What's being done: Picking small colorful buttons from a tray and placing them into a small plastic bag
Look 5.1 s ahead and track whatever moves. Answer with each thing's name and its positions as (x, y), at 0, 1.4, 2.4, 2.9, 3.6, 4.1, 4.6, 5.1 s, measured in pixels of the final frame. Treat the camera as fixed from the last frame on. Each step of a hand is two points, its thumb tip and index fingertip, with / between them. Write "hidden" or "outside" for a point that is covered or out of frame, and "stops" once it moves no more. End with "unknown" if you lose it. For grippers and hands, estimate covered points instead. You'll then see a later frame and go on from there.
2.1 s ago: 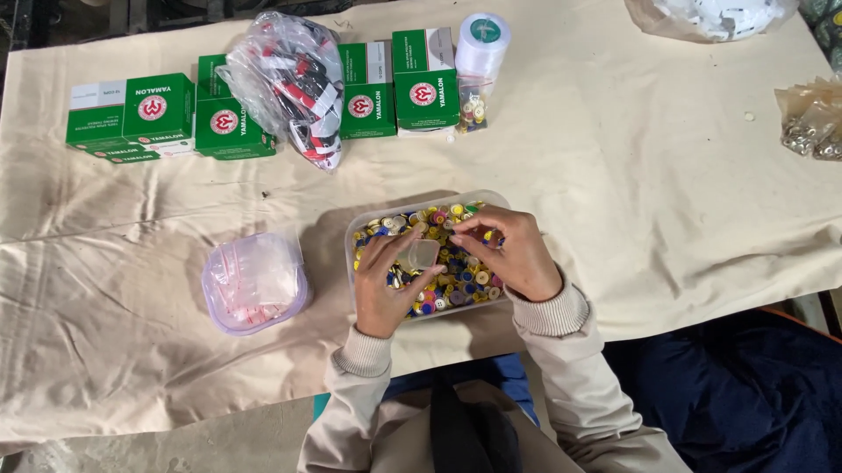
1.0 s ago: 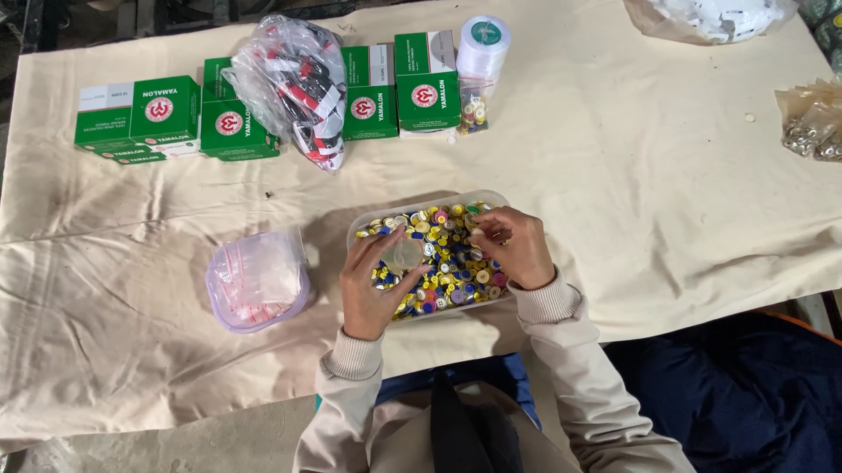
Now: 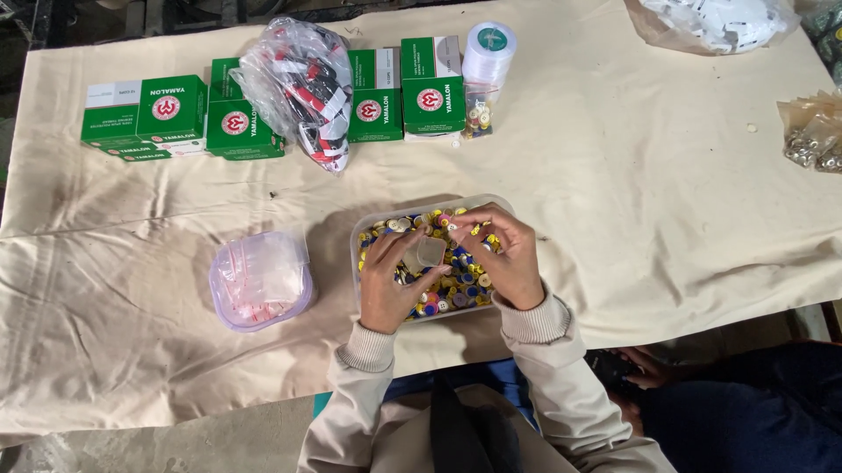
small clear plastic bag: (426, 254) (417, 251) (420, 248) (408, 250) (403, 251) (408, 255) (416, 255) (415, 253)
cream button: hidden hidden hidden hidden hidden (454, 238) (429, 255) hidden
left hand: (443, 263)/(424, 226) (434, 262)/(412, 224) (433, 259)/(416, 223) (425, 259)/(403, 222) (421, 260)/(397, 223) (424, 266)/(405, 230) (433, 260)/(418, 225) (431, 261)/(414, 225)
right hand: (452, 233)/(451, 219) (452, 230)/(453, 226) (432, 243)/(427, 222) (455, 243)/(456, 237) (460, 236)/(460, 230) (462, 243)/(461, 238) (442, 250)/(441, 244) (432, 257)/(433, 246)

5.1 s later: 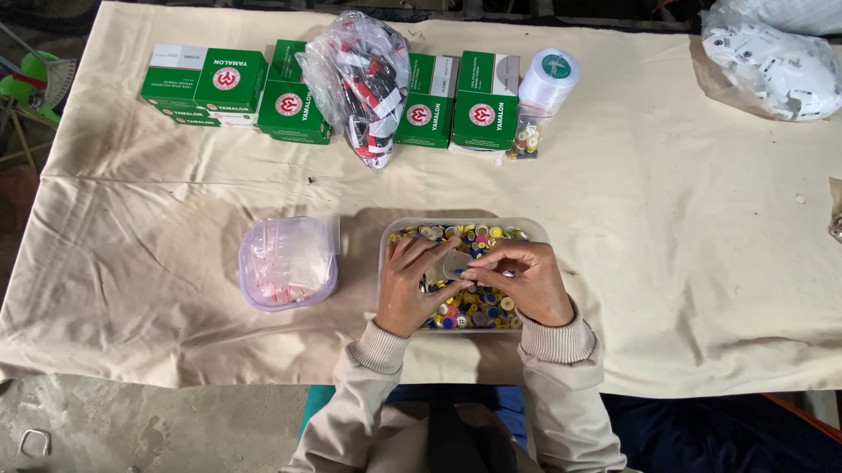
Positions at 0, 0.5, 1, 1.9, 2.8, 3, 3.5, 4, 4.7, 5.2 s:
small clear plastic bag: (450, 265) (440, 265) (432, 264) (446, 267) (445, 267) (445, 267) (443, 266) (443, 265) (439, 266) (447, 266)
left hand: (465, 277)/(456, 238) (454, 277)/(443, 238) (448, 276)/(435, 236) (462, 279)/(450, 243) (460, 278)/(451, 237) (463, 278)/(452, 238) (458, 276)/(451, 238) (456, 278)/(444, 239) (453, 277)/(442, 238) (463, 277)/(450, 237)
right hand: (467, 273)/(470, 263) (485, 248)/(484, 239) (475, 256)/(476, 244) (459, 258)/(461, 246) (457, 264)/(461, 256) (457, 264)/(462, 256) (449, 261)/(452, 250) (492, 253)/(492, 247) (487, 255)/(486, 246) (478, 269)/(472, 254)

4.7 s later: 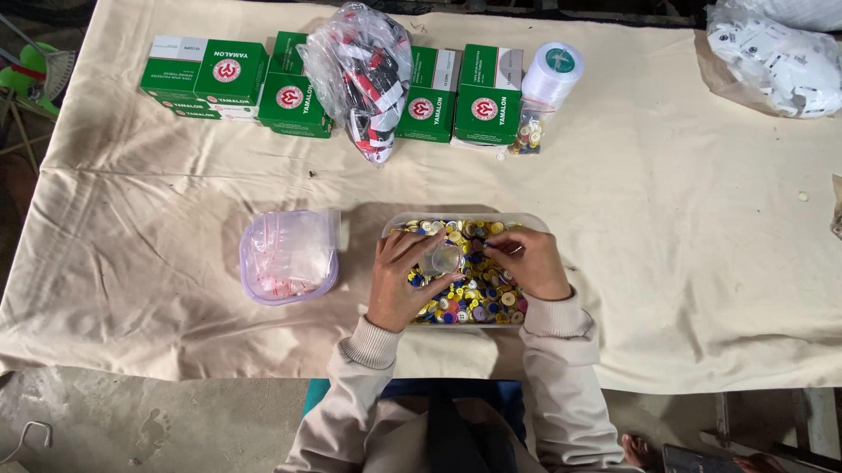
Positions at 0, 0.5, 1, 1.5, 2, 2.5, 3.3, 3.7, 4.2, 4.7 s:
yellow button: hidden hidden hidden hidden hidden (495, 246) (456, 258) hidden hidden hidden
right hand: (489, 251)/(488, 241) (481, 264)/(475, 248) (470, 267)/(466, 244) (481, 244)/(484, 231) (482, 262)/(484, 257) (494, 248)/(494, 238) (462, 247)/(462, 237) (490, 237)/(488, 229) (477, 262)/(484, 250) (489, 258)/(490, 250)

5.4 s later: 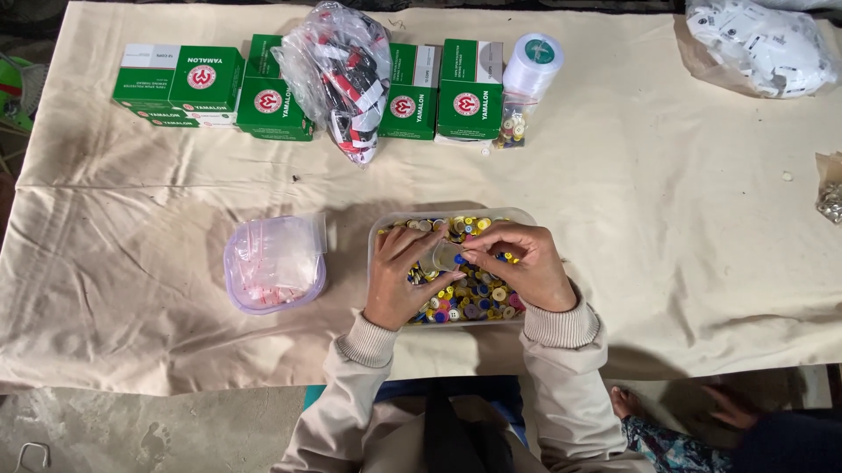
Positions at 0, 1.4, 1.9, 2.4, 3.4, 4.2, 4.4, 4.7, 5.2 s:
white button: hidden hidden hidden hidden hidden hidden (487, 235) (478, 238) (463, 250)
right hand: (464, 256)/(460, 242) (474, 249)/(471, 240) (467, 255)/(465, 240) (459, 256)/(458, 246) (476, 255)/(481, 244) (481, 248)/(480, 246) (488, 244)/(490, 238) (475, 244)/(481, 238) (467, 255)/(466, 250)

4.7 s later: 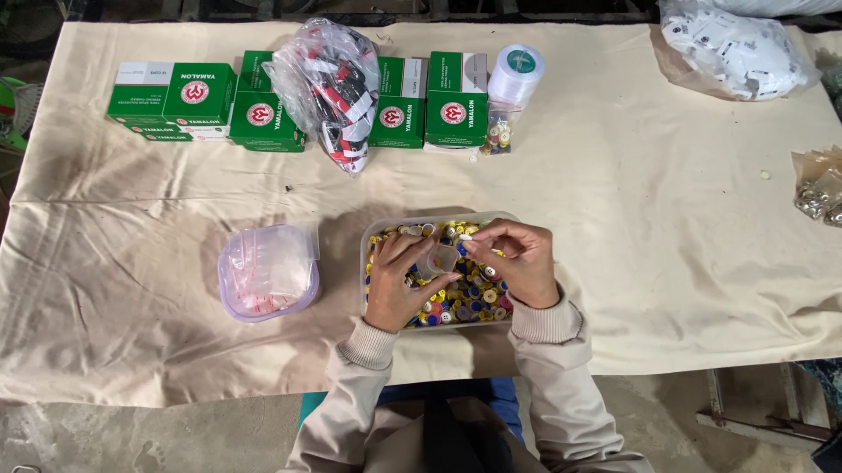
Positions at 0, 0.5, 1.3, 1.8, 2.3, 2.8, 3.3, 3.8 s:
white button: (466, 238) (451, 250) hidden hidden hidden hidden hidden hidden
right hand: (463, 244)/(468, 238) (455, 254)/(454, 249) (486, 277)/(488, 273) (480, 267)/(485, 263) (467, 263)/(465, 252) (448, 262)/(452, 254) (481, 256)/(480, 248) (469, 261)/(469, 256)

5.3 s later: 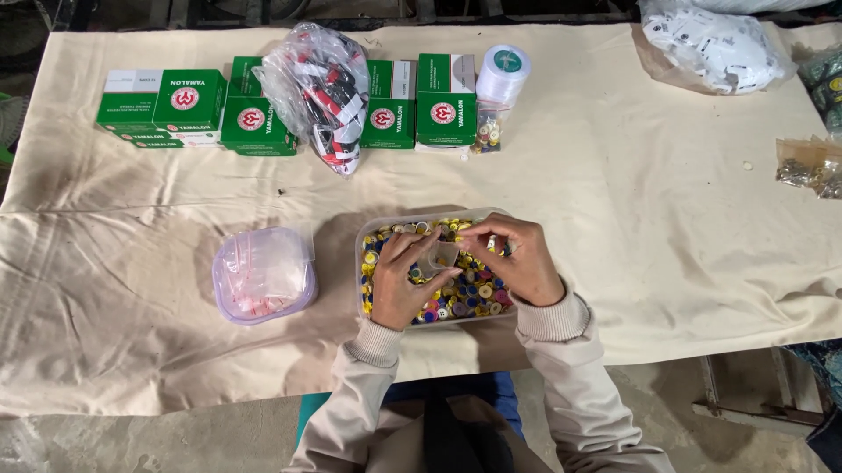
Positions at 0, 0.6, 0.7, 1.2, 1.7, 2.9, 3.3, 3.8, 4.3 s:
pink button: hidden hidden hidden (457, 251) (429, 263) hidden hidden hidden hidden
right hand: (464, 242)/(458, 235) (460, 270)/(459, 263) (462, 267)/(460, 257) (442, 260)/(445, 243) (463, 253)/(457, 245) (443, 258)/(443, 242) (443, 249)/(440, 240) (459, 236)/(454, 230) (451, 260)/(452, 252)

